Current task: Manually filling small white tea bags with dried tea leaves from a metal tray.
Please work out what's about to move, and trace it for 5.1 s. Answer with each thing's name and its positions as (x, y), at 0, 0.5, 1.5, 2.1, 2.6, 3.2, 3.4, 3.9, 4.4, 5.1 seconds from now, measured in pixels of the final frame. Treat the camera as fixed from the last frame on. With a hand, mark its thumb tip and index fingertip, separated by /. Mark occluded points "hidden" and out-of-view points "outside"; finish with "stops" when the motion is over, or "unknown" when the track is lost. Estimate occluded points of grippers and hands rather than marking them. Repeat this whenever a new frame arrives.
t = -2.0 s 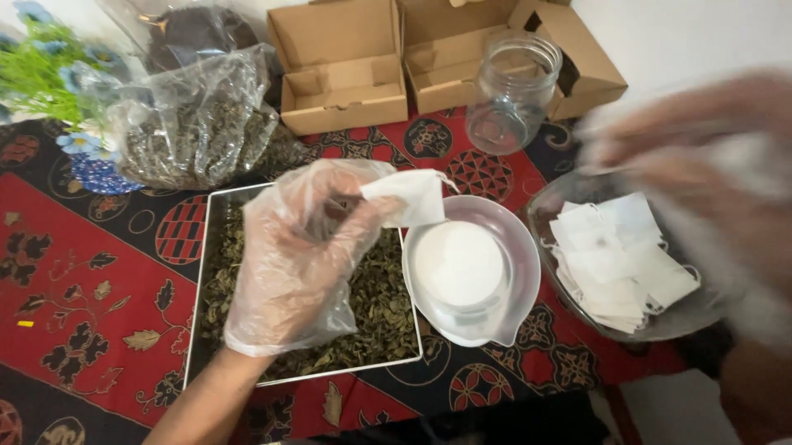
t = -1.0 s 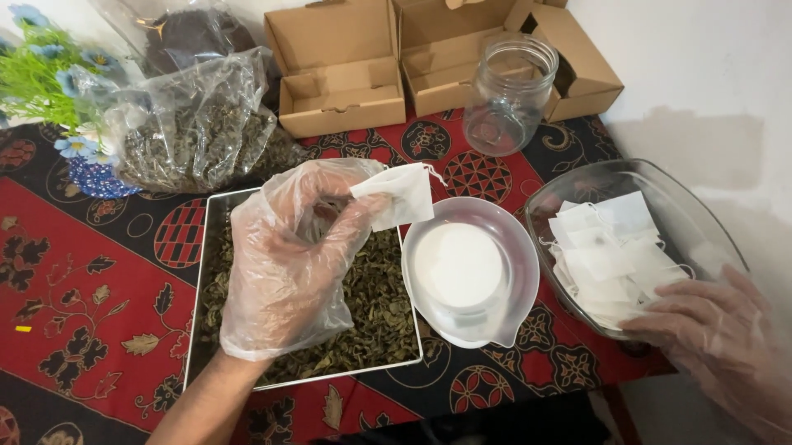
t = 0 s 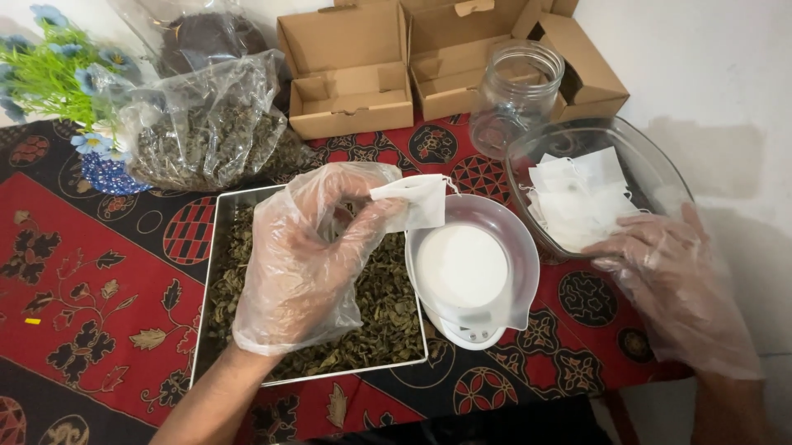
small white drawstring tea bag: (415, 201) (413, 198) (390, 214) (410, 207) (426, 213) (431, 214) (433, 216) (401, 183) (353, 184) (348, 189)
glass dish of empty tea bags: (599, 189) (601, 187) (601, 187) (601, 187) (601, 187) (601, 187) (601, 187) (601, 187) (628, 215) (647, 217)
left hand: (392, 203)/(389, 196) (391, 197)/(392, 197) (379, 204)/(376, 217) (400, 197)/(392, 209) (416, 203)/(403, 215) (421, 207)/(409, 206) (421, 207)/(412, 197) (388, 171)/(376, 190) (336, 173)/(338, 184) (334, 177)/(335, 187)
right hand: (605, 263)/(586, 253) (479, 405)/(461, 377) (467, 382)/(440, 343) (506, 352)/(528, 324) (507, 339)/(529, 316) (505, 350)/(533, 331) (506, 353)/(533, 328) (608, 267)/(605, 251) (663, 333)/(635, 289) (663, 356)/(648, 290)

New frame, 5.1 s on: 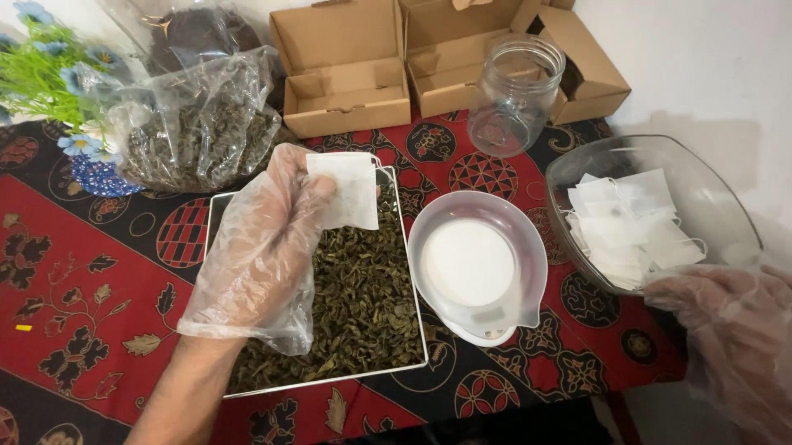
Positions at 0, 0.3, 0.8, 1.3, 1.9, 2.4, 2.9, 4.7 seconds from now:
small white drawstring tea bag: (344, 190) (343, 188) (346, 189) (406, 209) (393, 198) (390, 199) (395, 201) (403, 220)
left hand: (329, 178)/(330, 188) (325, 177)/(329, 187) (328, 177)/(332, 185) (382, 208)/(386, 199) (378, 202)/(381, 202) (373, 204)/(375, 202) (390, 219)/(383, 224) (340, 257)/(356, 243)
right hand: (667, 356)/(652, 289) (681, 356)/(658, 294) (697, 370)/(660, 300) (515, 276)/(494, 201) (418, 197)/(414, 184) (418, 195)/(415, 184) (419, 197)/(418, 190) (475, 210)/(481, 204)

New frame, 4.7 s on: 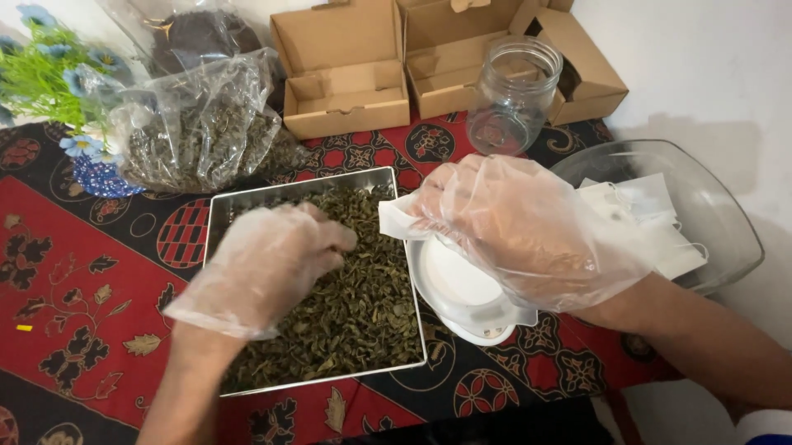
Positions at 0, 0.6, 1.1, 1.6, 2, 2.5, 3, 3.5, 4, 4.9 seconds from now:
small white drawstring tea bag: (400, 219) (398, 223) (394, 235) (392, 249) (395, 249) (395, 251) (393, 243) (396, 242) (385, 246) (388, 235)
left hand: (338, 257)/(354, 243) (322, 245)/(342, 247) (335, 209)/(335, 206) (371, 222)/(367, 212) (377, 225)/(376, 212) (374, 229)/(382, 227) (371, 231)/(372, 211) (376, 231)/(380, 212) (363, 226)/(363, 216) (375, 237)/(368, 214)
right hand: (471, 209)/(476, 203) (435, 234)/(430, 239) (427, 229)/(411, 229) (421, 240)/(419, 234) (416, 238)/(420, 234) (414, 238)/(420, 242) (421, 231)/(421, 232) (411, 235)/(413, 237) (419, 238)/(418, 244) (418, 228)/(420, 228)

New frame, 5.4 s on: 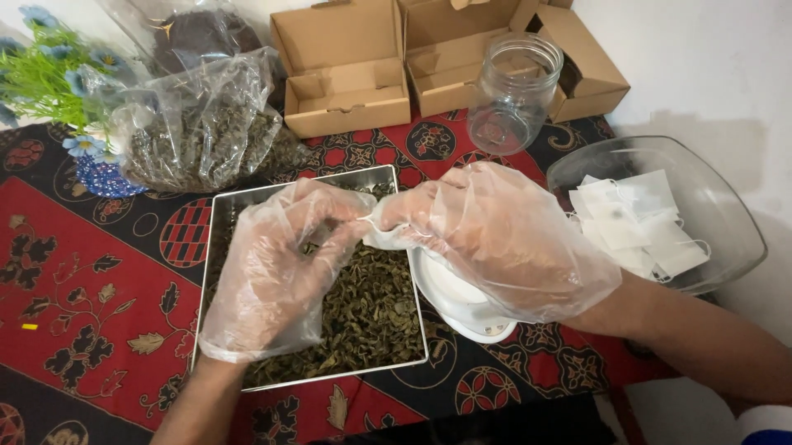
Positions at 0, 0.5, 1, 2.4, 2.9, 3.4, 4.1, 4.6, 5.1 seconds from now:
small white drawstring tea bag: (386, 234) (391, 230) (386, 235) (390, 248) (396, 254) (394, 247) (395, 239) (394, 236) (393, 246)
left hand: (365, 223)/(370, 224) (368, 229)/(373, 226) (369, 226)/(376, 225) (358, 229)/(353, 226) (387, 240)/(384, 239) (380, 241)/(370, 239) (375, 228)/(373, 230) (368, 225)/(369, 224) (376, 263)/(366, 261)
right hand: (426, 230)/(389, 227) (484, 227)/(471, 215) (457, 214)/(461, 214) (421, 235)/(416, 233) (415, 246)/(426, 242) (420, 234)/(411, 236) (463, 227)/(459, 224) (455, 210)/(449, 200) (473, 217)/(465, 207)

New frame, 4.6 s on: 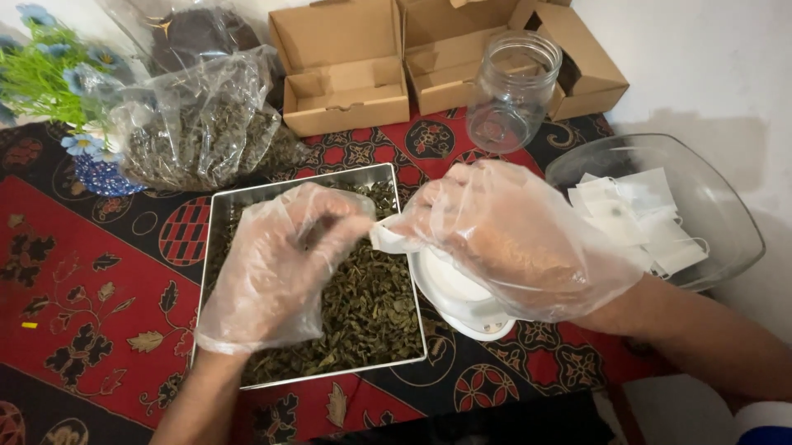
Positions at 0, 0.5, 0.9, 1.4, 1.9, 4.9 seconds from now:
small white drawstring tea bag: (392, 236) (391, 246) (394, 245) (398, 253) (403, 252) (384, 236)
left hand: (366, 225)/(367, 224) (374, 263)/(365, 261) (368, 243)/(361, 226) (387, 240)/(387, 233) (390, 238)/(384, 234) (405, 250)/(416, 230)
right hand: (454, 210)/(447, 200) (471, 218)/(463, 207) (415, 240)/(426, 240) (424, 236)/(434, 234) (425, 240)/(430, 243) (456, 219)/(447, 214)

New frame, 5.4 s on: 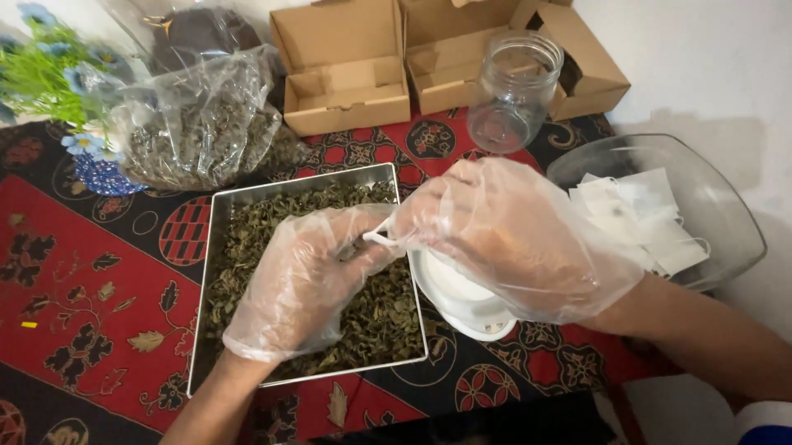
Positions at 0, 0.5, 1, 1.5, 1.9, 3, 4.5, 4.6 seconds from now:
small white drawstring tea bag: (385, 236) (389, 233) (400, 242) (388, 229) (393, 230) stops
left hand: (394, 245)/(407, 218) (405, 252)/(399, 218) (396, 240)/(390, 236) (402, 249)/(410, 230) (356, 224)/(360, 222) (348, 220)/(358, 206) (383, 239)/(378, 232) (377, 232)/(374, 225)
right hand: (457, 225)/(440, 204) (437, 230)/(410, 236) (425, 231)/(435, 235) (425, 220)/(408, 209) (421, 217)/(406, 195) (424, 226)/(399, 201) (411, 227)/(407, 220) (420, 230)/(410, 222)

